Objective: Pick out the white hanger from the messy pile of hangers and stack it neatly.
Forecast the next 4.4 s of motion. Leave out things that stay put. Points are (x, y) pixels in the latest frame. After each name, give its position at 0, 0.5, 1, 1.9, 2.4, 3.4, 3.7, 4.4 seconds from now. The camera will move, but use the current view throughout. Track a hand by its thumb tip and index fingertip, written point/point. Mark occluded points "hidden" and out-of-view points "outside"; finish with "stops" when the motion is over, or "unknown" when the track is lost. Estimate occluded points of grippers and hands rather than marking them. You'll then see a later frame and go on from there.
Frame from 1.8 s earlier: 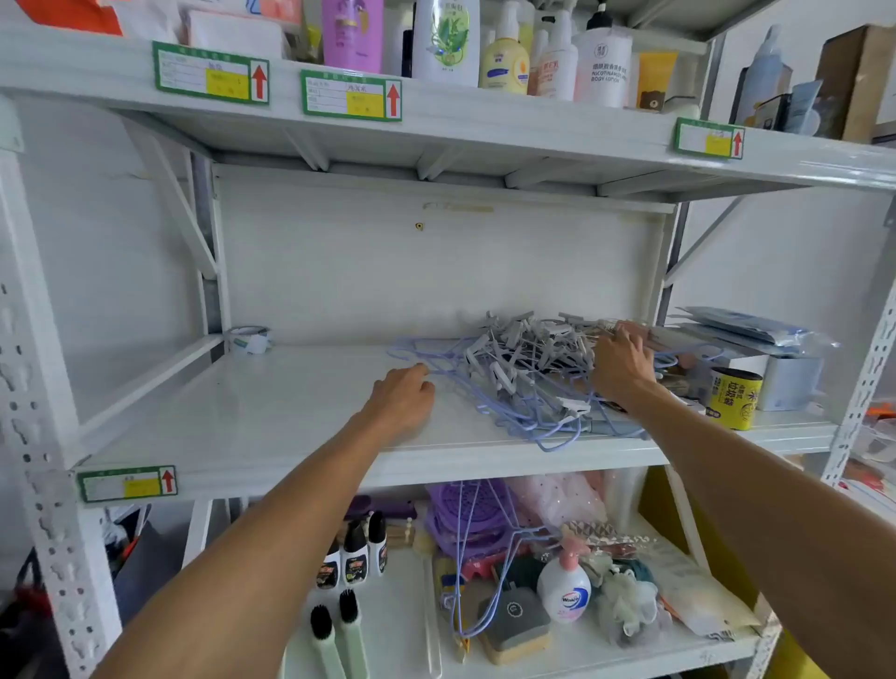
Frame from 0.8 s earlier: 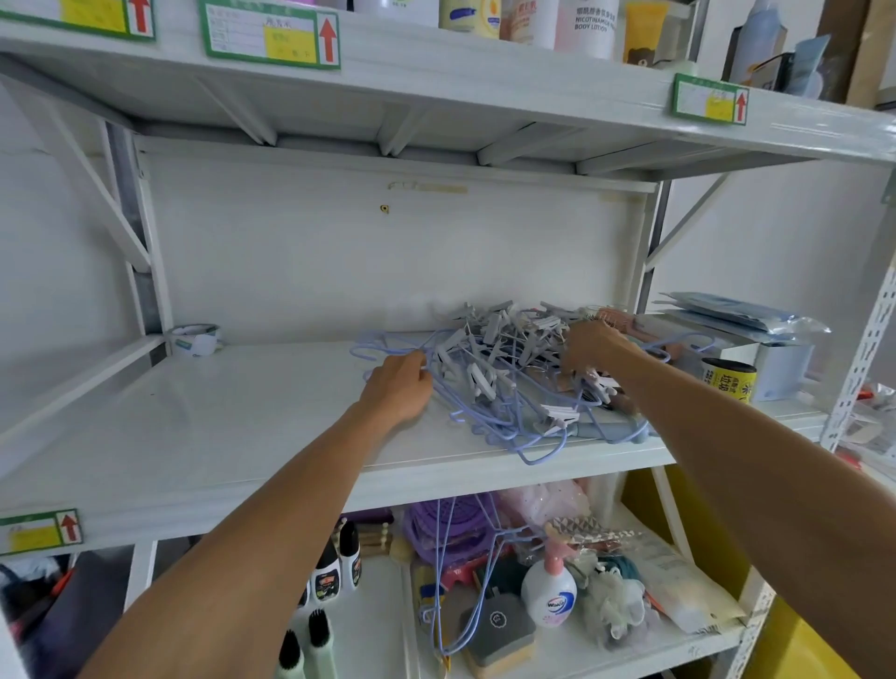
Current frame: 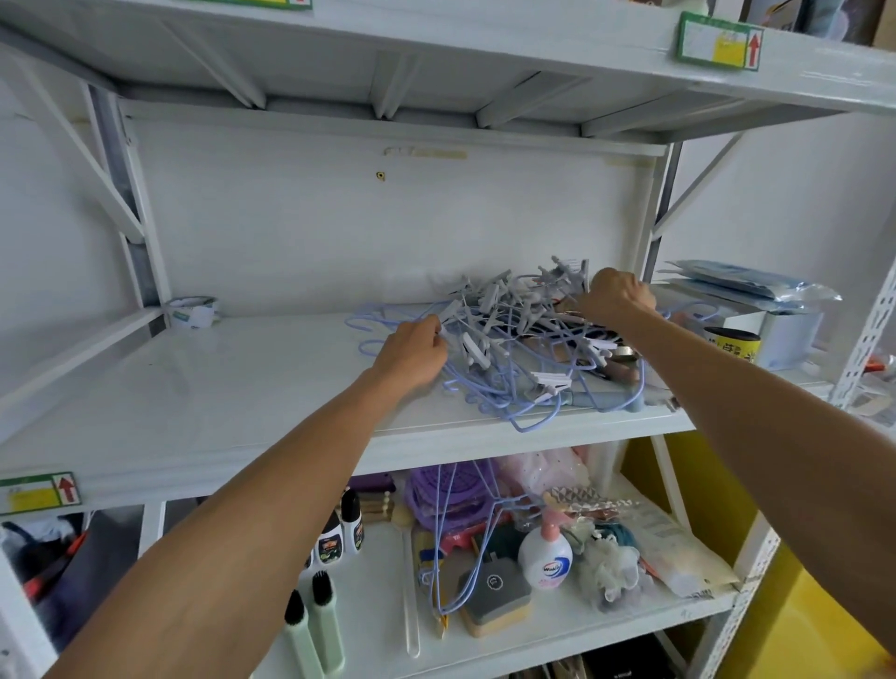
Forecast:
white clip hanger: hidden hidden (489, 322) (406, 278) (164, 382) (157, 385) stops
left hand: (433, 337)/(437, 343) (461, 336)/(462, 356) (476, 329)/(460, 345) (418, 280)/(420, 316) (169, 376)/(168, 367) (346, 355)/(345, 365) (362, 380)/(369, 381) (456, 344)/(432, 337)
right hand: (589, 301)/(599, 308) (567, 335)/(588, 345) (523, 316)/(554, 329) (424, 311)/(424, 316) (278, 365)/(292, 391) (487, 338)/(488, 330) (499, 344)/(496, 342) (480, 322)/(487, 330)

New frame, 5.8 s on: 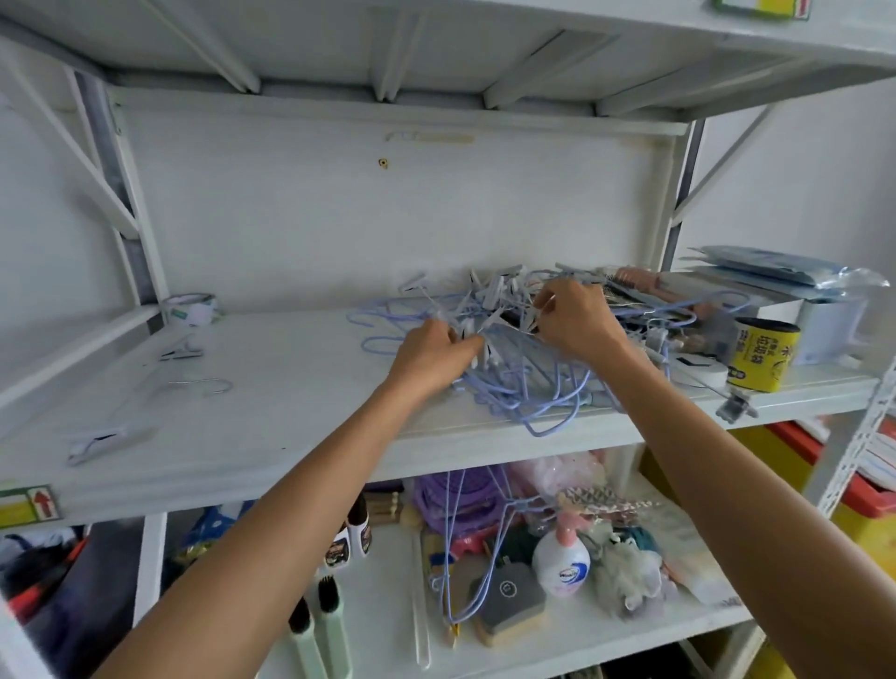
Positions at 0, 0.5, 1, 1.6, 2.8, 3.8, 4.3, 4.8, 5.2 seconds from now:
white clip hanger: hidden hidden hidden hidden hidden (486, 311) (488, 295) (395, 296) (201, 310)
tangled pile of blue and white hangers: (539, 340) (540, 320) (538, 306) (534, 304) (540, 295) (526, 314) (527, 321) (519, 328) (519, 332)
left hand: (477, 339)/(456, 358) (495, 320)/(488, 347) (521, 333)/(521, 350) (515, 351)/(510, 357) (567, 308)/(568, 332) (502, 312)/(513, 312) (494, 302)/(505, 310) (401, 299)/(413, 300) (218, 321)/(225, 314)
right hand: (556, 313)/(538, 309) (517, 317)/(517, 339) (517, 316)/(520, 335) (660, 323)/(678, 336) (635, 277)/(638, 298) (567, 299)/(567, 316) (552, 288)/(547, 297) (577, 310)/(576, 311) (569, 310)/(577, 328)

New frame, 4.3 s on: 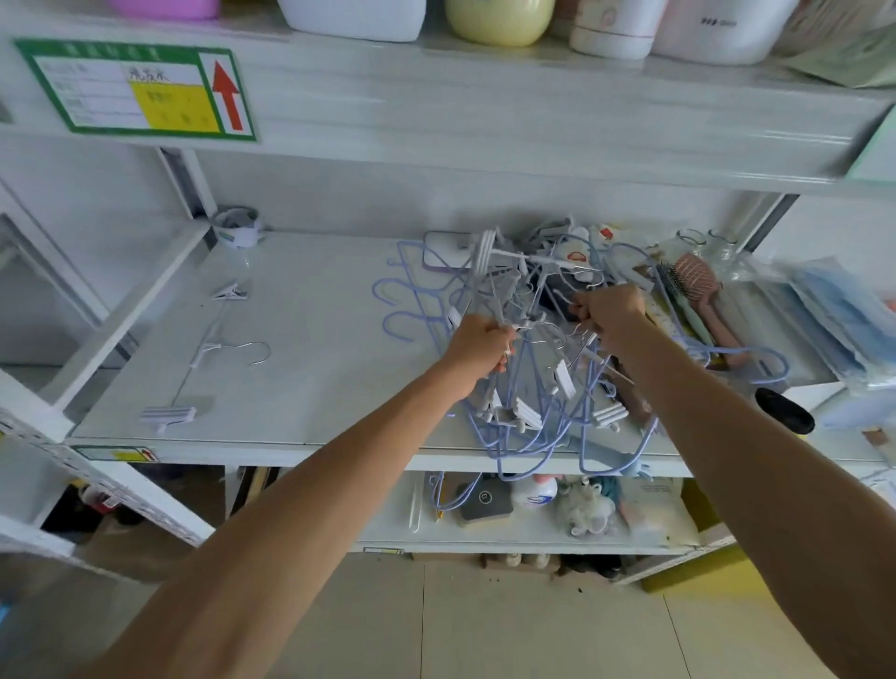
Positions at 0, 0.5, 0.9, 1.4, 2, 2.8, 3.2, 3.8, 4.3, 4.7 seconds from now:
white clip hanger: (501, 325) (405, 328) (233, 331) (222, 329) (206, 337) stops
white clip hanger: hidden hidden hidden hidden hidden hidden hidden hidden (584, 361) (614, 364)
tangled pile of blue and white hangers: (539, 343) (532, 343) (531, 347) (514, 335) (525, 330) (500, 332) (516, 334) (505, 331) (531, 330) (549, 330)
left hand: (506, 332)/(513, 344) (412, 325)/(421, 335) (249, 332)/(252, 336) (230, 336)/(245, 334) (217, 342)/(219, 338) (198, 351)/(204, 352) (196, 350)/(198, 334) (335, 299)/(332, 290) (571, 363)/(581, 376) (636, 385)/(628, 388)
right hand: (582, 300)/(574, 309) (595, 340)/(590, 347) (583, 348)/(587, 361) (506, 349)/(511, 333) (491, 344)/(492, 358) (524, 351)/(531, 353) (535, 362)/(538, 360) (536, 355)/(526, 366) (596, 369)/(581, 379) (624, 403)/(594, 382)

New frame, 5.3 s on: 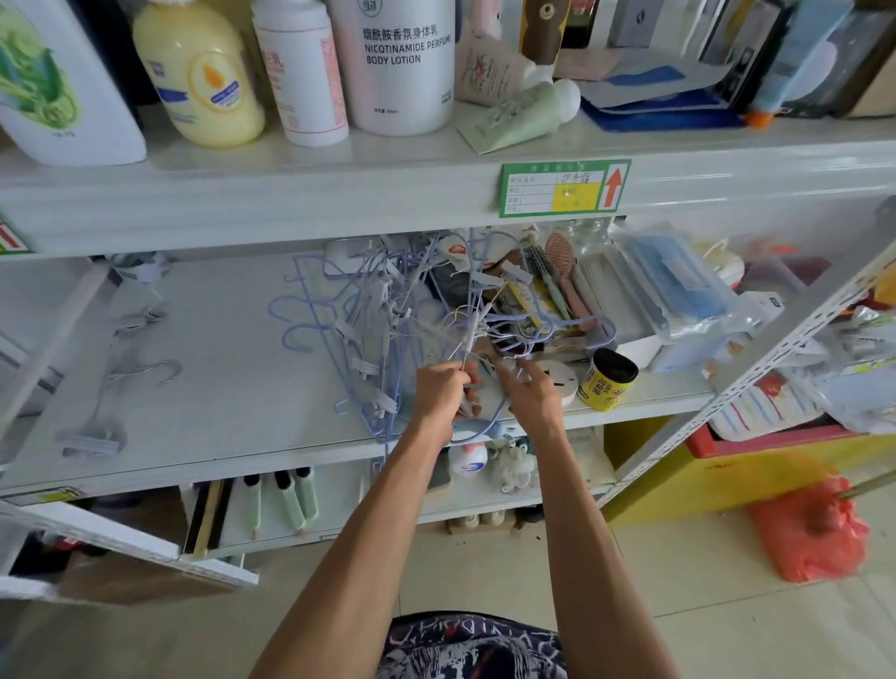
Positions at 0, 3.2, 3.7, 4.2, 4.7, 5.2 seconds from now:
white clip hanger: (466, 350) (86, 376) (103, 369) stops
tangled pile of blue and white hangers: (413, 329) (399, 350) stops
left hand: (467, 389)/(481, 373) (98, 417)/(86, 413) (109, 424)/(102, 407) (103, 428)/(90, 407) (118, 420)/(98, 409) (316, 340)/(307, 341)

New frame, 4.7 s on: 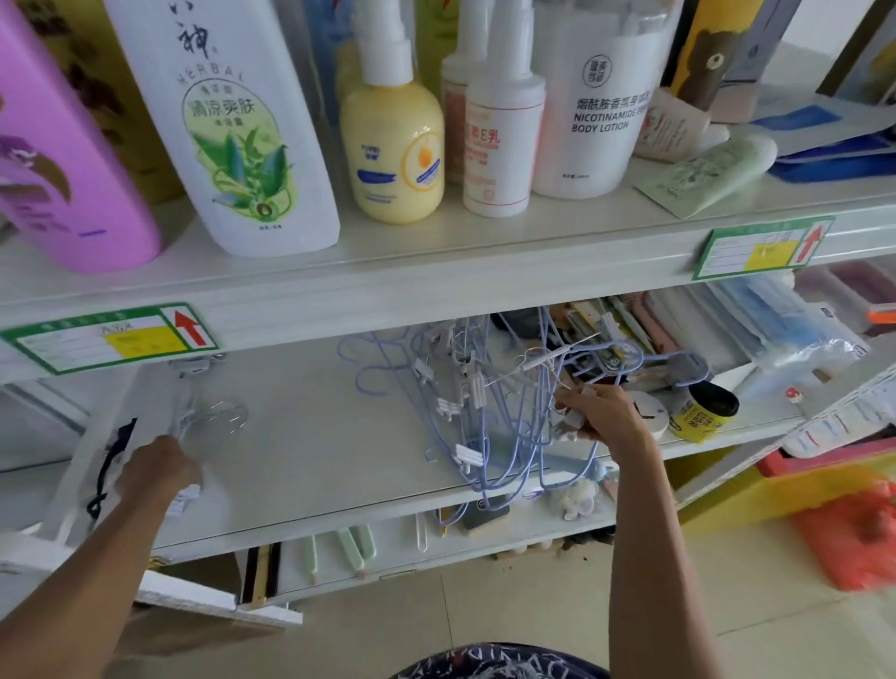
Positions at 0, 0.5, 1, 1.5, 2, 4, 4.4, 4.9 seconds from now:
white clip hanger: (539, 361) (539, 361) (553, 351) (522, 366) (543, 349) (172, 426) (179, 421) (163, 420)
tangled pile of blue and white hangers: (490, 395) (490, 395) (506, 376) (493, 376) (496, 370) (490, 380) stops
left hand: (196, 481)/(172, 469) (410, 390)/(396, 390) (515, 383)/(512, 385) (501, 410)/(505, 418) (530, 393)/(540, 400) (187, 463)/(152, 459) (199, 467)/(157, 452) (174, 461)/(168, 450)
right hand: (557, 396)/(561, 407) (551, 407)/(561, 418) (556, 400)/(559, 417) (556, 406)/(551, 417) (554, 411)/(547, 421) (543, 420)/(555, 423) (548, 422)/(563, 406) (548, 428)/(570, 407)

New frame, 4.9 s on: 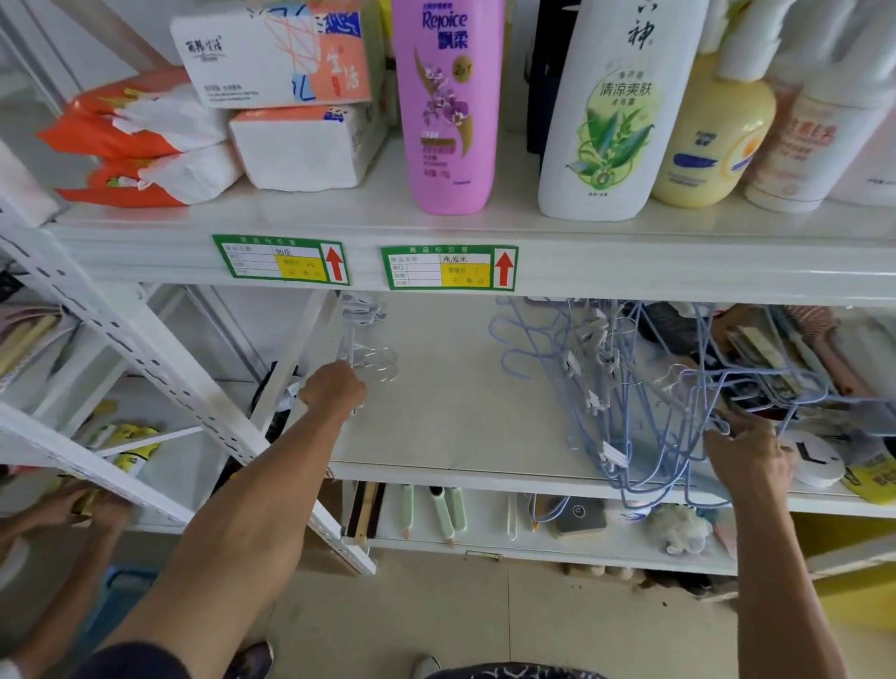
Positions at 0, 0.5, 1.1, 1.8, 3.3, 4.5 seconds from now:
white clip hanger: (350, 356) (356, 356) (369, 362) (369, 362) (369, 362) hidden
white clip hanger: hidden hidden (659, 389) (655, 373) (577, 356) (401, 349)
left hand: (349, 392)/(343, 383) (367, 393)/(352, 401) (613, 413)/(591, 437) (623, 405)/(640, 410) (576, 360)/(592, 357) (407, 373)/(403, 380)
right hand: (709, 442)/(733, 428) (718, 448)/(731, 419) (702, 428)/(690, 423) (677, 401)/(679, 421) (591, 381)/(579, 376) (426, 368)/(439, 359)

